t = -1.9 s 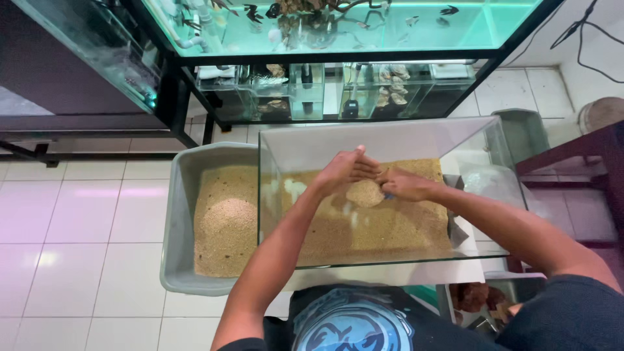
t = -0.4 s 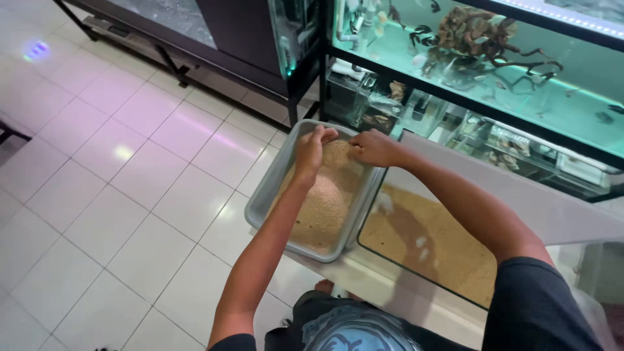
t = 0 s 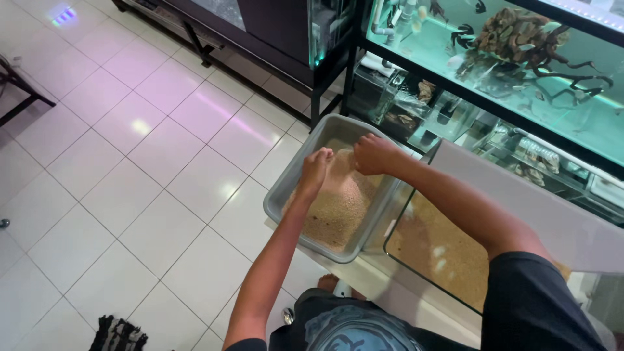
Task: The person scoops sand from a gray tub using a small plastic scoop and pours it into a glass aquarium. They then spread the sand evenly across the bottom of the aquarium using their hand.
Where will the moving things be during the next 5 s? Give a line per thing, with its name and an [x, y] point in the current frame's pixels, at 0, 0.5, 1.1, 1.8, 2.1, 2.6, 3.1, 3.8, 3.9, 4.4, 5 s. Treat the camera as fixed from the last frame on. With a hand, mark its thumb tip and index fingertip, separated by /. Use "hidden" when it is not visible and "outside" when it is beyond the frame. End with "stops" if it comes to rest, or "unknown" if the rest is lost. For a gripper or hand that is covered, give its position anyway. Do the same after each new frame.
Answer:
clear plastic scoop with blue handle: [347, 159] [349, 136] [455, 164] [504, 236] [472, 249] [416, 256] [442, 257] [545, 237] [548, 227] [472, 172] [360, 157]
left hand: [328, 150]/[335, 152] [337, 138]/[334, 131] [446, 131]/[452, 130] [547, 213]/[548, 208] [504, 218]/[506, 214] [498, 216]/[493, 210] [525, 215]/[515, 220] [540, 192]/[554, 217] [533, 185]/[552, 208] [458, 128]/[483, 147] [338, 132]/[347, 136]
right hand: [355, 165]/[364, 159] [365, 142]/[365, 133] [469, 169]/[462, 165] [510, 256]/[509, 242] [476, 262]/[474, 250] [421, 266]/[425, 264] [454, 257]/[453, 266] [577, 240]/[550, 235] [581, 235]/[551, 221] [495, 177]/[478, 180] [369, 160]/[375, 161]

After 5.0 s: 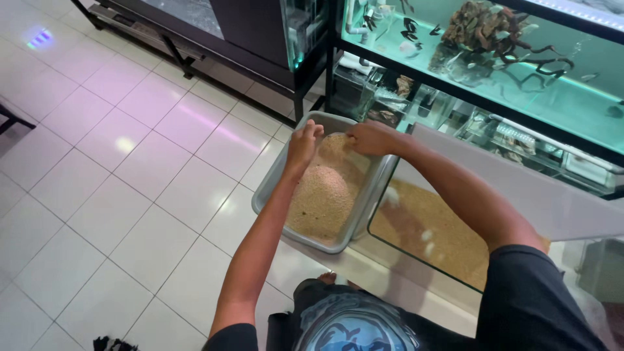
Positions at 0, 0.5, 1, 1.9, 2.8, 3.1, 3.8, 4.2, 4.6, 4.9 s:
clear plastic scoop with blue handle: [338, 144] [321, 166] [361, 144] [514, 189] [487, 227] [477, 230] [438, 254] [455, 241] [491, 220] [517, 207]
left hand: [315, 121]/[325, 125] [307, 144]/[306, 144] [343, 123]/[353, 122] [529, 175]/[526, 174] [487, 189]/[486, 183] [484, 191]/[481, 184] [488, 184]/[481, 184] [498, 185]/[486, 191] [505, 179]/[505, 199] [511, 166]/[526, 186]
right hand: [347, 146]/[354, 147] [334, 177]/[323, 164] [374, 154]/[366, 133] [515, 201]/[517, 184] [489, 240]/[493, 227] [478, 241]/[480, 232] [446, 267]/[452, 267] [463, 240]/[463, 244] [513, 220]/[504, 228] [539, 209]/[522, 211]

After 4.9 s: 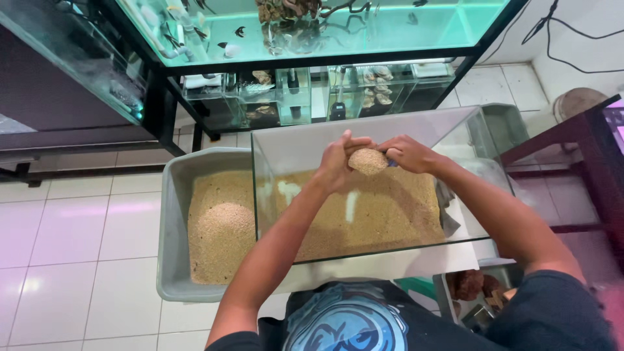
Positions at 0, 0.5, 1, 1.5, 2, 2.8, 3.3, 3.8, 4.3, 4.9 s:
clear plastic scoop with blue handle: [372, 161] [346, 144] [240, 164] [206, 197] [206, 193] [189, 202] [182, 193] [185, 187] [183, 190] [184, 195]
left hand: [348, 131]/[370, 139] [323, 118]/[344, 120] [207, 139]/[230, 134] [173, 199]/[188, 194] [186, 218]/[173, 208] [240, 227]/[222, 210] [240, 206]/[221, 190] [241, 193]/[223, 176] [236, 211]/[221, 196] [235, 225]/[220, 208]
right hand: [387, 154]/[378, 161] [361, 131]/[358, 145] [248, 147]/[260, 158] [217, 186]/[227, 179] [219, 199]/[219, 183] [206, 217]/[196, 194] [194, 207]/[189, 184] [198, 201]/[190, 180] [196, 204]/[188, 182] [197, 209]/[191, 187]

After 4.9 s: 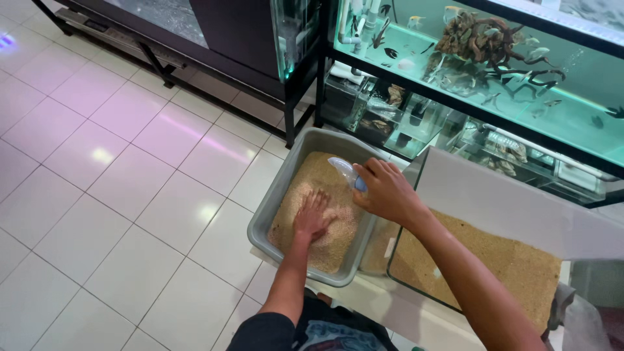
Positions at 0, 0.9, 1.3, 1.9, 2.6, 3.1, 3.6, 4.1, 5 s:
clear plastic scoop with blue handle: [347, 173] [345, 173] [342, 186] [338, 188] [340, 190] [392, 176] [542, 231] [541, 251] [485, 291]
left hand: [335, 217]/[329, 194] [353, 232]/[353, 211] [346, 225]/[347, 209] [331, 206]/[332, 193] [314, 174]/[329, 176] [364, 148]/[390, 150] [534, 203]/[544, 202] [527, 263]/[530, 255] [493, 241]/[495, 236]
right hand: [353, 192]/[355, 169] [352, 191]/[352, 168] [353, 202]/[353, 181] [350, 203]/[350, 182] [353, 203]/[349, 182] [405, 201]/[406, 176] [551, 254]/[559, 229] [544, 265]/[549, 250] [490, 314]/[483, 304]

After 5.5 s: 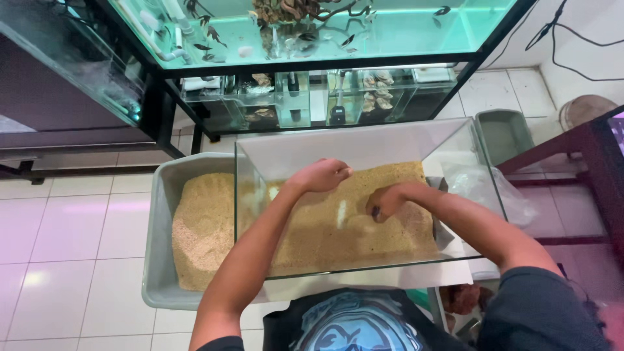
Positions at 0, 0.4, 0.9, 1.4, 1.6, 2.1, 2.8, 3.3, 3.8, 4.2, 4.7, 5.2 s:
clear plastic scoop with blue handle: [366, 218] [363, 189] [363, 164] [249, 181] [201, 190] [178, 212] [196, 192] [321, 170] [384, 172] [396, 173] [399, 194] [388, 225]
left hand: [349, 173]/[348, 179] [344, 141]/[363, 154] [333, 139]/[361, 139] [219, 151]/[245, 142] [160, 173]/[186, 161] [144, 210]/[152, 199] [160, 184]/[174, 167] [308, 141]/[321, 137] [376, 157]/[382, 156] [378, 175]/[380, 172] stops
right hand: [378, 221]/[376, 219] [384, 185]/[373, 187] [391, 160]/[372, 158] [271, 170]/[260, 177] [215, 174]/[213, 178] [192, 206]/[198, 202] [212, 200]/[204, 179] [329, 180]/[326, 159] [395, 181]/[391, 166] [411, 185]/[405, 171] [410, 212]/[399, 193] [404, 242]/[393, 233]

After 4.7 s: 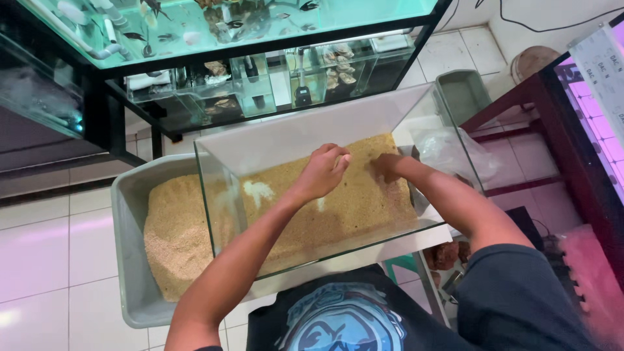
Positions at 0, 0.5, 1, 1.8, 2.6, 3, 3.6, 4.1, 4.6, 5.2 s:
clear plastic scoop with blue handle: [373, 170] [368, 202] [352, 202] [334, 139] [174, 194] [136, 227] [117, 220] [204, 175] [326, 148] [370, 140]
left hand: [349, 157]/[350, 154] [347, 157]/[349, 154] [337, 148]/[342, 157] [300, 118]/[324, 117] [136, 177]/[159, 163] [105, 216]/[112, 204] [91, 217]/[84, 212] [186, 169]/[184, 149] [320, 142]/[314, 123] [330, 182]/[327, 159]
right hand: [387, 185]/[374, 168] [385, 216]/[373, 209] [358, 205]/[357, 198] [362, 132]/[339, 133] [192, 175]/[181, 181] [144, 230]/[138, 208] [152, 215]/[121, 217] [229, 178]/[211, 158] [344, 149]/[333, 131] [375, 151]/[370, 130]

